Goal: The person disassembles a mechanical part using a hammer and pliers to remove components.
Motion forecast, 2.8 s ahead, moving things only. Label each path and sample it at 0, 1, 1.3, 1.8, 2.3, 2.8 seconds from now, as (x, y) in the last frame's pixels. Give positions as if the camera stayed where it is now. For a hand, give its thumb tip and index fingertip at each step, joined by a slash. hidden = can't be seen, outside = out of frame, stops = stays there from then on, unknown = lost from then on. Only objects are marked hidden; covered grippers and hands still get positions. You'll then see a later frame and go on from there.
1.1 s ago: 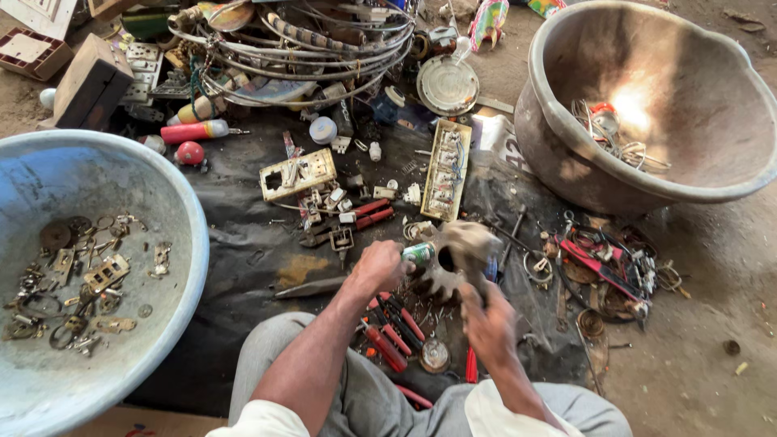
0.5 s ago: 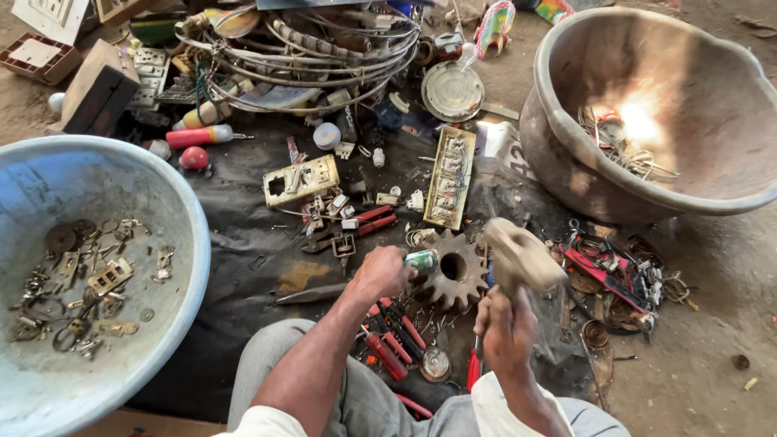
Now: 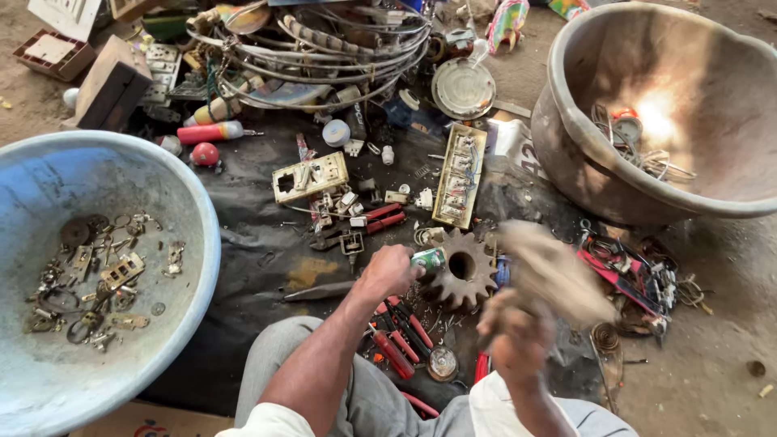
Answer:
metal-headed hammer: (546, 282) (480, 261) (470, 262) (479, 263) (516, 276) (514, 287)
left hand: (423, 273)/(414, 266) (408, 263)/(408, 251) (411, 268)/(419, 248) (410, 272)/(413, 264) (430, 267)/(421, 279) (424, 256)/(423, 269)
right hand: (515, 310)/(501, 301) (481, 306)/(480, 301) (474, 280)/(485, 281) (471, 289)/(476, 295) (485, 314)/(483, 305) (483, 305)/(488, 295)

